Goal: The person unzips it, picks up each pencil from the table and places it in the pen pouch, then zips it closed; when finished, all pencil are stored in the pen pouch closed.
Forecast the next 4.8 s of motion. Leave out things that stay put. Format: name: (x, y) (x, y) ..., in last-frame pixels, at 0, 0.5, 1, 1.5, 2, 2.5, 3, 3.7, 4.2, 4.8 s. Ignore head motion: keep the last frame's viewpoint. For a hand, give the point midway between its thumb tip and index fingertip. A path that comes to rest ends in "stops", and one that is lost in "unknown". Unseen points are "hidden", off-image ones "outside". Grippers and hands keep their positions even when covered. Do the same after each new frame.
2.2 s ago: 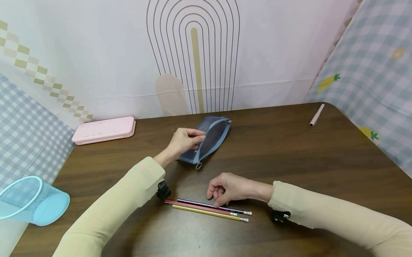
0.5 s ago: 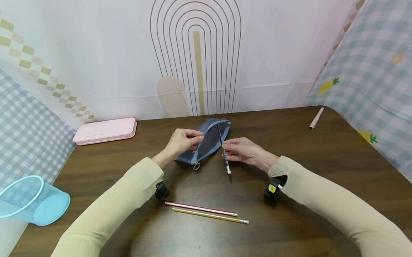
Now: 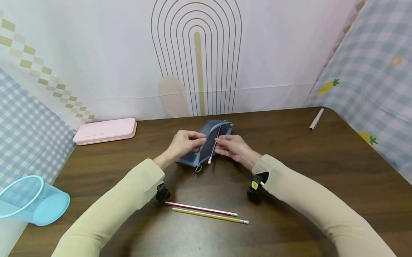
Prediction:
red pencil: (202, 208) (202, 208) (202, 208) (202, 208) (201, 208) (200, 210) (201, 206) (222, 179) (230, 152) (213, 144)
right hand: (217, 139) (213, 139) (207, 177) (209, 207) (210, 208) (213, 208) (215, 205) (230, 183) (230, 155) (214, 141)

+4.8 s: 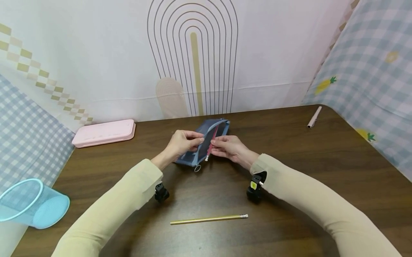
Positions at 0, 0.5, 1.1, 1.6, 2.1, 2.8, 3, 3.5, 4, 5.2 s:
yellow pencil: (209, 220) (209, 220) (209, 220) (209, 220) (210, 219) (216, 192) (224, 179) (216, 151) (209, 145) hidden
right hand: (212, 141) (208, 141) (208, 187) (212, 213) (213, 219) (219, 194) (223, 179) (218, 148) (212, 141) (226, 141)

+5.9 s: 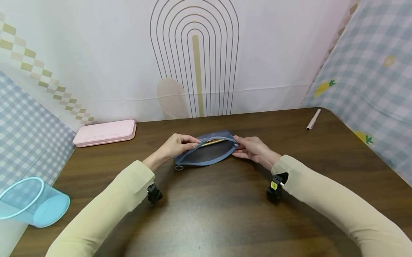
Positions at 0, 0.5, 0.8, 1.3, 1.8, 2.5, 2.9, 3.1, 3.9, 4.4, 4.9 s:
blue mesh pen pouch: (208, 148) (207, 146) (207, 144) (207, 145) (208, 142) (209, 142) (212, 143) (214, 144) (219, 143) (220, 143) (216, 141)
left hand: (200, 144) (197, 150) (180, 148) (180, 153) (180, 150) (182, 147) (184, 147) (185, 147) (191, 145) (192, 146) (189, 147)
right hand: (236, 139) (236, 142) (238, 141) (240, 142) (239, 142) (242, 143) (247, 141) (249, 134) (192, 166) (193, 166) (205, 156)

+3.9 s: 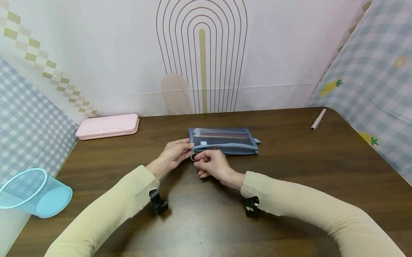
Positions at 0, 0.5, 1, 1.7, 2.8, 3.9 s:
blue mesh pen pouch: (222, 141) (224, 140) (219, 139) (215, 138) stops
left hand: (194, 142) (195, 142) (192, 143) (189, 144) (184, 143) (184, 142)
right hand: (195, 163) (196, 162) (208, 154) (226, 149) (247, 144) (257, 144)

